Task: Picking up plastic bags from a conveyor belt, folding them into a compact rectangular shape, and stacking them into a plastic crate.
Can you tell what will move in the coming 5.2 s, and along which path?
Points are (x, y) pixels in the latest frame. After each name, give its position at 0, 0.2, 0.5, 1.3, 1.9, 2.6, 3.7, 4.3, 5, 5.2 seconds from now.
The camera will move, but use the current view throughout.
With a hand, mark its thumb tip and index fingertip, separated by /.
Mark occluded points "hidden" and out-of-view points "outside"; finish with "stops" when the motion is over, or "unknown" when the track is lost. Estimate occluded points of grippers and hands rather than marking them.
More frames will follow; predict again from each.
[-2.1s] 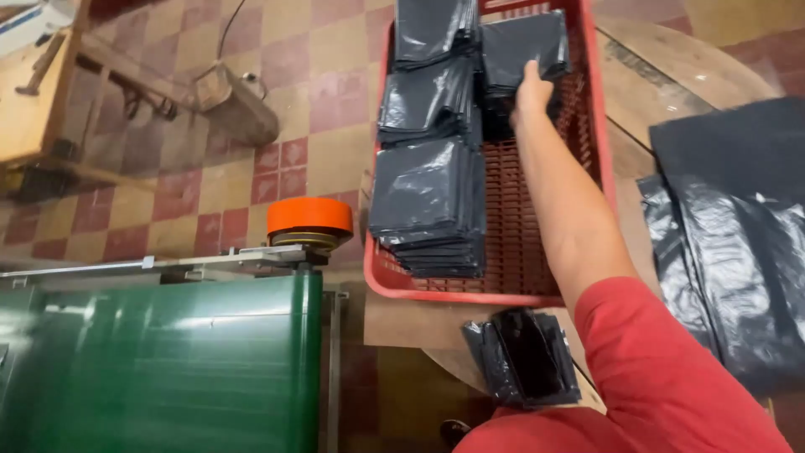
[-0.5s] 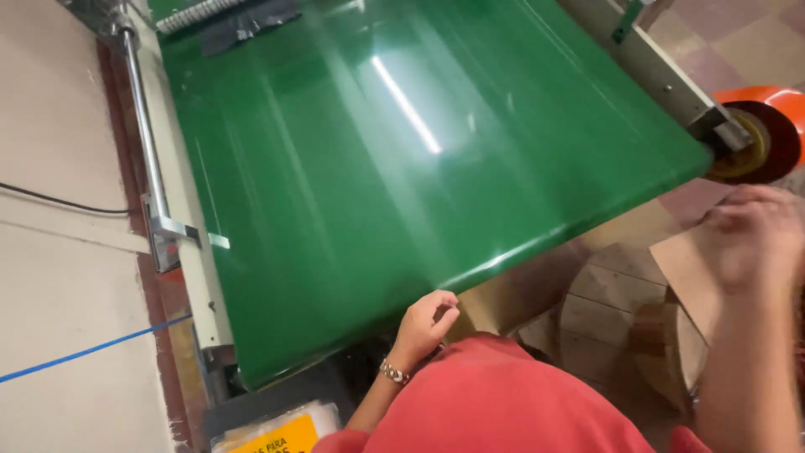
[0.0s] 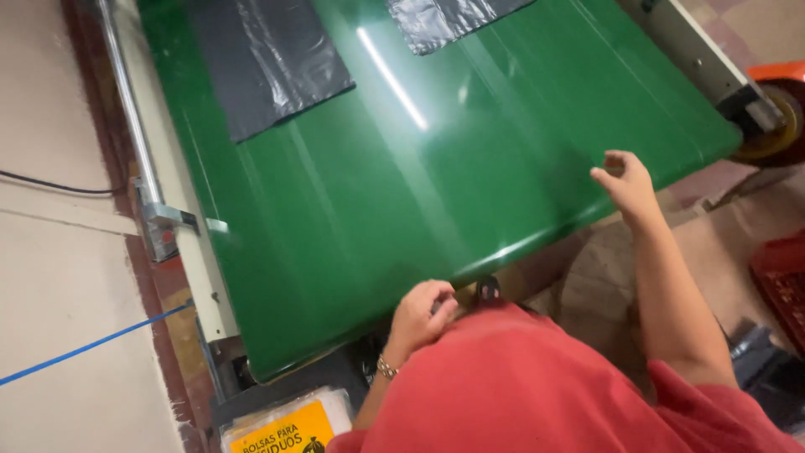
black plastic bag: (450, 18) (450, 18) (450, 18) (529, 120) (537, 109) (548, 103) (505, 128) (524, 129) (545, 123) (540, 132)
left hand: (454, 300)/(452, 292) (479, 279)/(472, 269) (506, 270)/(514, 233) (548, 246)/(551, 202) (560, 224)/(556, 201) (555, 201)/(556, 207) (455, 96)/(435, 99) (448, 110)/(495, 112) (507, 140)/(498, 124) (542, 156)/(516, 125)
right hand: (592, 169)/(607, 154) (612, 161)/(637, 149) (636, 156)/(667, 142) (641, 164)/(657, 168) (645, 152)/(655, 156) (656, 137)/(658, 125) (522, 66)/(545, 34) (558, 57)/(558, 56) (557, 134)/(552, 106) (516, 140)/(516, 105)

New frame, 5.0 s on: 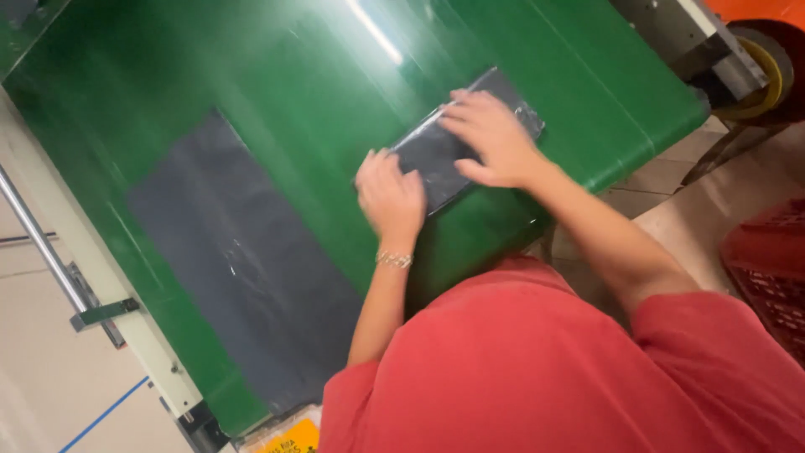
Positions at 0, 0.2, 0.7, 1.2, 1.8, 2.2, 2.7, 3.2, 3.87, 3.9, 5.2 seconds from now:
black plastic bag: (445, 145) (449, 147) (448, 155) (481, 151) (483, 138) stops
black plastic bag: (245, 264) (245, 264) (245, 264) (245, 264) (245, 264) (263, 285) (240, 242) (244, 190) (233, 197) (235, 201) (267, 265)
left hand: (409, 171)/(391, 158) (454, 178)/(420, 143) (435, 228)/(428, 231) (444, 159)/(427, 168) (410, 292)/(372, 260) (312, 387)/(280, 368) (150, 302)/(153, 300) (136, 203)/(135, 219) (112, 225)/(181, 198) (110, 230)/(175, 205) (226, 266)/(256, 276)
right hand: (456, 164)/(446, 128) (421, 166)/(416, 119) (448, 226)/(428, 202) (506, 166)/(501, 170) (449, 263)/(441, 242) (372, 350)/(336, 330) (273, 232)/(274, 226) (212, 125)/(213, 109) (208, 146)/(175, 125) (209, 156)/(184, 142) (282, 296)/(269, 296)

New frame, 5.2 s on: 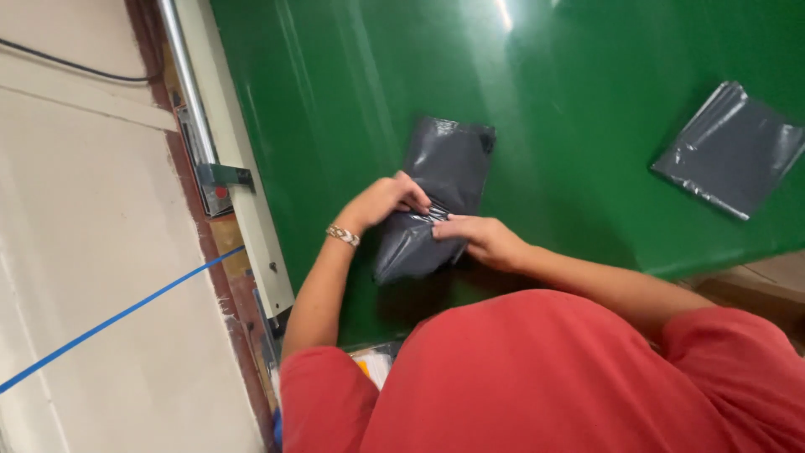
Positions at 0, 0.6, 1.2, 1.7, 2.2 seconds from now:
black plastic bag: (729, 151) (729, 151) (729, 151) (713, 136) (790, 193)
black plastic bag: (436, 199) (444, 158) (705, 142) (681, 136) (769, 174)
left hand: (410, 184)/(426, 206) (424, 157)/(404, 157) (691, 137)/(657, 138) (693, 119)/(668, 112) (792, 177)/outside
right hand: (456, 239)/(436, 234) (465, 165)/(460, 167) (770, 167)/outside (734, 146)/(790, 119) (768, 196)/outside

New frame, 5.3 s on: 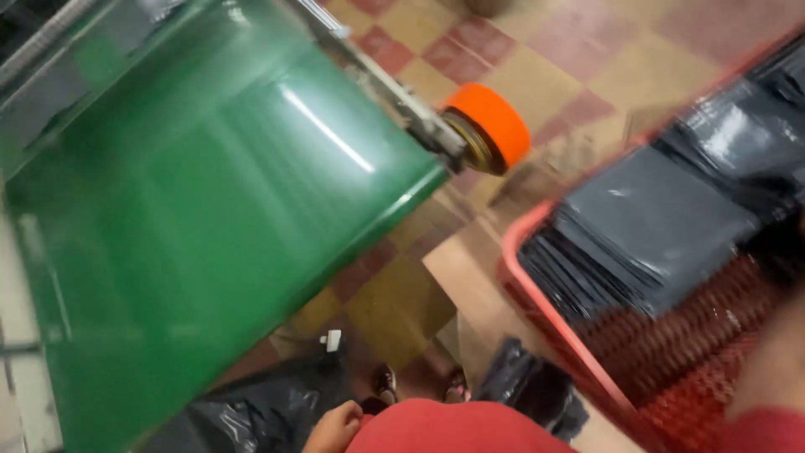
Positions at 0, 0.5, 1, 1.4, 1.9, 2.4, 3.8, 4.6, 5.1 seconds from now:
black plastic bag: hidden hidden hidden hidden (130, 176) (224, 208) (233, 223) (237, 226) (218, 228)
left hand: (355, 424)/(360, 422) (330, 407)/(336, 405) (186, 406)/(191, 401) (174, 404)/(176, 398) (216, 366)/(212, 354) (269, 338)/(253, 303) (164, 226)/(172, 226) (182, 236)/(177, 243) (178, 236)/(204, 230)

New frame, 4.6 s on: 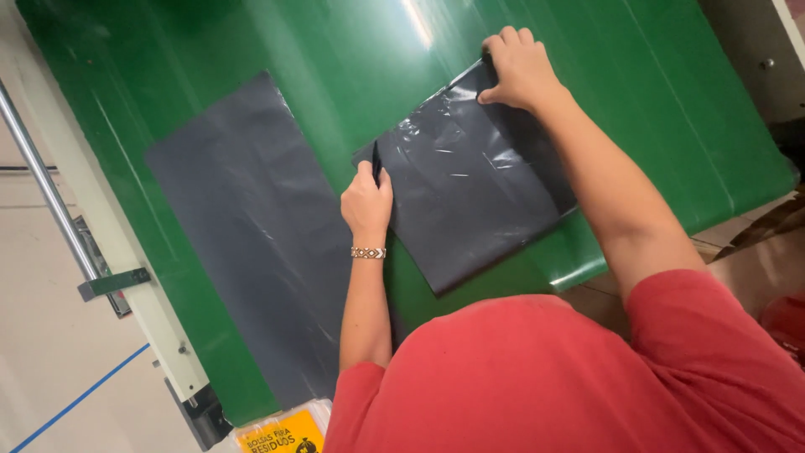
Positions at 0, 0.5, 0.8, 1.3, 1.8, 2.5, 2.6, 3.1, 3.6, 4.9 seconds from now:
black plastic bag: (468, 179) (465, 186) (480, 211) (494, 222) (492, 215) (523, 206) (529, 205) stops
black plastic bag: (258, 239) (258, 239) (258, 239) (258, 239) (258, 239) (258, 239) (258, 239) (258, 239) (301, 283) (300, 201)
left hand: (380, 172)/(372, 179) (424, 194)/(439, 183) (362, 219)/(403, 202) (445, 241)/(428, 225) (474, 284)/(436, 243) (475, 197)/(480, 205) (493, 209)/(472, 211) (474, 293)/(442, 259) (337, 368)/(330, 357) (174, 225)/(174, 225)
right hand: (480, 102)/(488, 50) (477, 101)/(474, 81) (554, 191)/(550, 187) (537, 230)/(533, 200) (522, 191)/(540, 139) (547, 229)/(539, 228) (549, 215)/(543, 217) (550, 266)/(560, 256) (389, 363)/(359, 330) (297, 158)/(301, 152)

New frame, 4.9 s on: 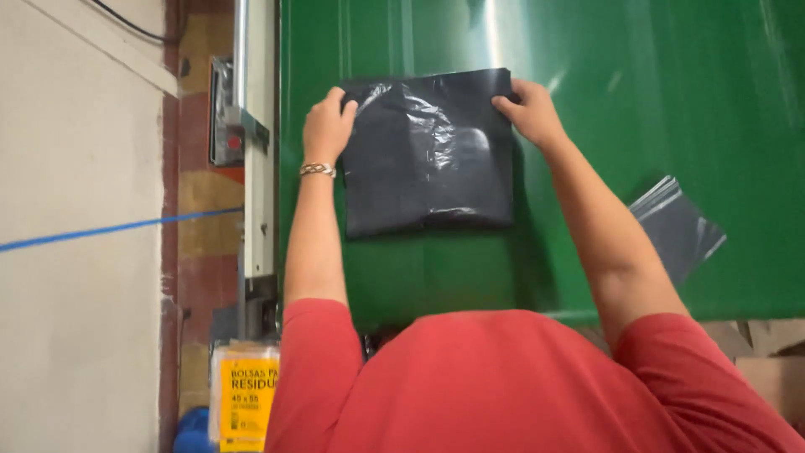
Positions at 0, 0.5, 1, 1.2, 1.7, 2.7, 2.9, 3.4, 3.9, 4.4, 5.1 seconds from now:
black plastic bag: (428, 154) (427, 149) (426, 138) (426, 139) (428, 151) (434, 184) (436, 184) (465, 221) (469, 208) (493, 224) (662, 219)
left hand: (352, 105)/(345, 106) (356, 106)/(338, 109) (351, 197)/(346, 188) (359, 193)/(344, 179) (456, 199)/(448, 159) (371, 210)/(354, 187) (388, 232)/(385, 222) (432, 274)/(422, 269) (431, 205)/(417, 211) (481, 218)/(466, 212) (661, 197)/(641, 193)
right hand: (496, 103)/(497, 101) (489, 98)/(508, 83) (503, 193)/(509, 171) (502, 186)/(515, 166) (464, 99)/(488, 68) (491, 204)/(487, 206) (484, 211)/(481, 201) (431, 275)/(428, 259) (484, 229)/(479, 233) (501, 237)/(510, 228) (684, 239)/(733, 228)

